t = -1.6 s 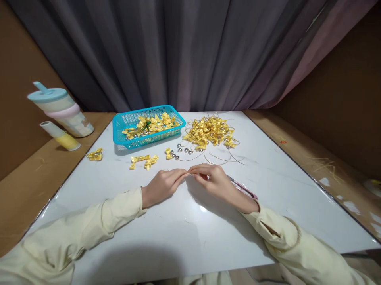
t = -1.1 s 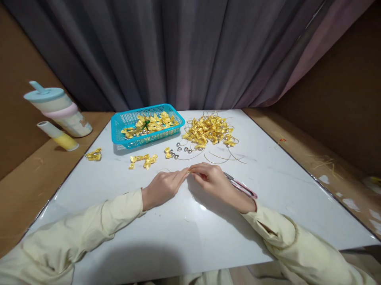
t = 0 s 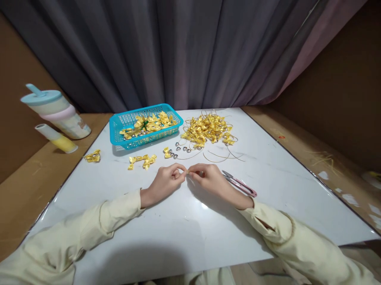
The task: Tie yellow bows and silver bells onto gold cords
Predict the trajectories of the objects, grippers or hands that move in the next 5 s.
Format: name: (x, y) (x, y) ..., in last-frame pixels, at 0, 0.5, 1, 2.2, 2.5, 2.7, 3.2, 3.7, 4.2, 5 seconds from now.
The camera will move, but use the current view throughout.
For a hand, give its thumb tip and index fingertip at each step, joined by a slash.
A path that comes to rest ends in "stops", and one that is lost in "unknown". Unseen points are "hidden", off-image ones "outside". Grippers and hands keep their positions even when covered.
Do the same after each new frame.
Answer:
thin gold cord: (186, 172) (187, 169) (189, 168) (190, 169) (191, 169) (191, 169) (188, 168) (185, 177) (184, 179) (183, 181)
left hand: (185, 173)/(186, 174) (188, 168)/(187, 173) (188, 167)/(188, 171) (189, 171)/(191, 173) (186, 170)/(192, 169) (186, 170)/(191, 168) (187, 169)/(189, 172) (186, 168)/(188, 166) (186, 169)/(188, 166) (182, 167)/(185, 163)
right hand: (193, 173)/(186, 176) (193, 170)/(188, 169) (196, 171)/(192, 171) (199, 172)/(194, 173) (201, 174)/(196, 174) (200, 175)/(196, 174) (197, 172)/(189, 170) (192, 175)/(189, 177) (191, 172)/(188, 180) (193, 176)/(190, 184)

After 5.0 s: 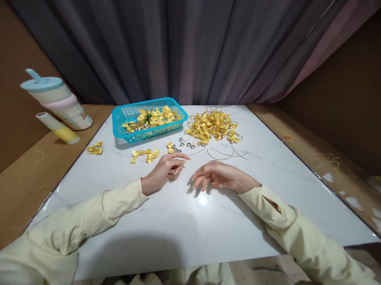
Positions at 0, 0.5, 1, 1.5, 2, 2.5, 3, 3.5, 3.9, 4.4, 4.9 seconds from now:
yellow ribbon bow: (170, 147) (170, 147) (170, 147) (170, 147) (170, 147) (170, 147) (170, 147) (170, 147) (169, 145) (197, 161) (198, 161)
thin gold cord: (186, 177) (185, 176) (181, 174) (174, 168) (190, 174) (178, 189) (188, 168) (187, 203) (191, 200) (197, 196) (203, 188)
left hand: (187, 163)/(189, 159) (185, 160)/(187, 157) (181, 159)/(183, 151) (176, 153)/(174, 143) (188, 178)/(194, 184) (194, 211)/(201, 211) (195, 210)/(201, 210) (171, 141)/(171, 139) (169, 140)/(171, 143) (188, 163)/(196, 167) (195, 165)/(196, 152)
right hand: (197, 173)/(194, 180) (198, 173)/(195, 181) (199, 175)/(196, 182) (201, 178)/(198, 185) (193, 155)/(190, 167) (163, 176)/(165, 181) (187, 145)/(181, 148) (197, 157)/(204, 163) (201, 162)/(205, 169) (203, 159)/(200, 162) (206, 157)/(204, 162)

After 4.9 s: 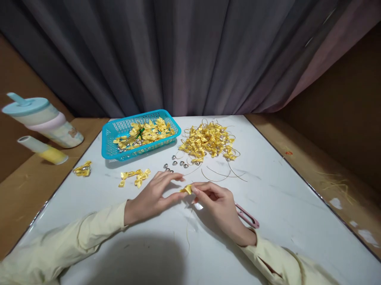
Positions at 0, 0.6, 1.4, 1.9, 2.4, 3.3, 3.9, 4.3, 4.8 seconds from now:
yellow ribbon bow: (187, 190) (185, 194) (183, 203) (186, 187) (181, 191) (191, 187) (191, 174) stops
thin gold cord: (188, 231) (188, 231) (186, 231) (192, 219) (187, 218) (195, 212) stops
left hand: (183, 196)/(184, 180) (176, 201)/(183, 194) (173, 201)/(181, 197) (183, 186)/(183, 192) (184, 189)/(179, 195) (190, 185)/(190, 192) (188, 174)/(188, 179) stops
right hand: (193, 190)/(192, 194) (196, 199)/(191, 202) (198, 211)/(189, 213) (191, 189)/(196, 200) (184, 189)/(191, 197) (195, 184)/(200, 190) (202, 172)/(200, 175) (192, 180)/(191, 193) (192, 182)/(194, 194)

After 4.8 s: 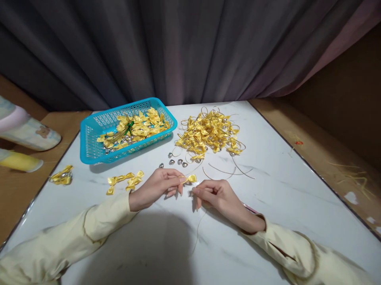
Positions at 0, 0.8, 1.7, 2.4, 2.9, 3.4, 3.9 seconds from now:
left hand: (186, 179)/(187, 187) (187, 180)/(188, 186) (188, 181)/(186, 188) (189, 183)/(187, 189) (187, 175)/(188, 173) (194, 188)/(198, 187) (191, 188)/(194, 186)
right hand: (192, 188)/(195, 204) (192, 188)/(196, 204) (193, 190)/(198, 209) (190, 188)/(196, 204) (201, 194)/(198, 202) (197, 198)/(194, 204) (194, 194)/(196, 200)

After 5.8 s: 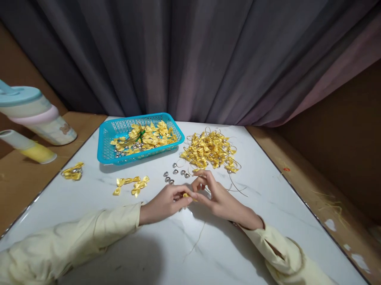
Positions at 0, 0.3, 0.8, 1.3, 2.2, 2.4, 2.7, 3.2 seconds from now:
yellow ribbon bow: (188, 196) (191, 198) (189, 191) (191, 196) (193, 202) (196, 212) (197, 230) (195, 227)
thin gold cord: (201, 233) (199, 232) (195, 228) (195, 228) (209, 174) (207, 182) (198, 200) (188, 202)
left hand: (193, 198)/(196, 202) (195, 199)/(195, 204) (192, 192)/(191, 198) (192, 196)/(189, 208) (193, 200)/(192, 211) (194, 211)/(196, 217) (191, 234)/(189, 233) (189, 232)/(185, 232)
right hand: (194, 193)/(192, 178) (193, 191)/(193, 177) (193, 185)/(195, 181) (193, 180)/(186, 187) (248, 149)/(246, 145) (233, 153)/(230, 150) (193, 176)/(193, 182) (184, 180)/(181, 183)

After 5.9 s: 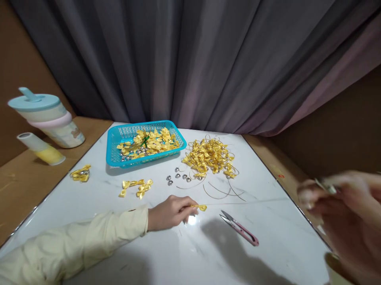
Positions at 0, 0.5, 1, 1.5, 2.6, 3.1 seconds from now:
yellow ribbon bow: (200, 207) (197, 197) (194, 192) (193, 189) stops
thin gold cord: (250, 203) (249, 238) (217, 223) (212, 209) (193, 205) (192, 212)
silver bell: (330, 189) (268, 197) (223, 202) (189, 206) (180, 212) (182, 211)
left hand: (195, 208)/(199, 212) (193, 197)/(195, 200) (191, 194)/(193, 196) (191, 191)/(193, 193) (196, 188)/(194, 193) (195, 188)/(192, 192)

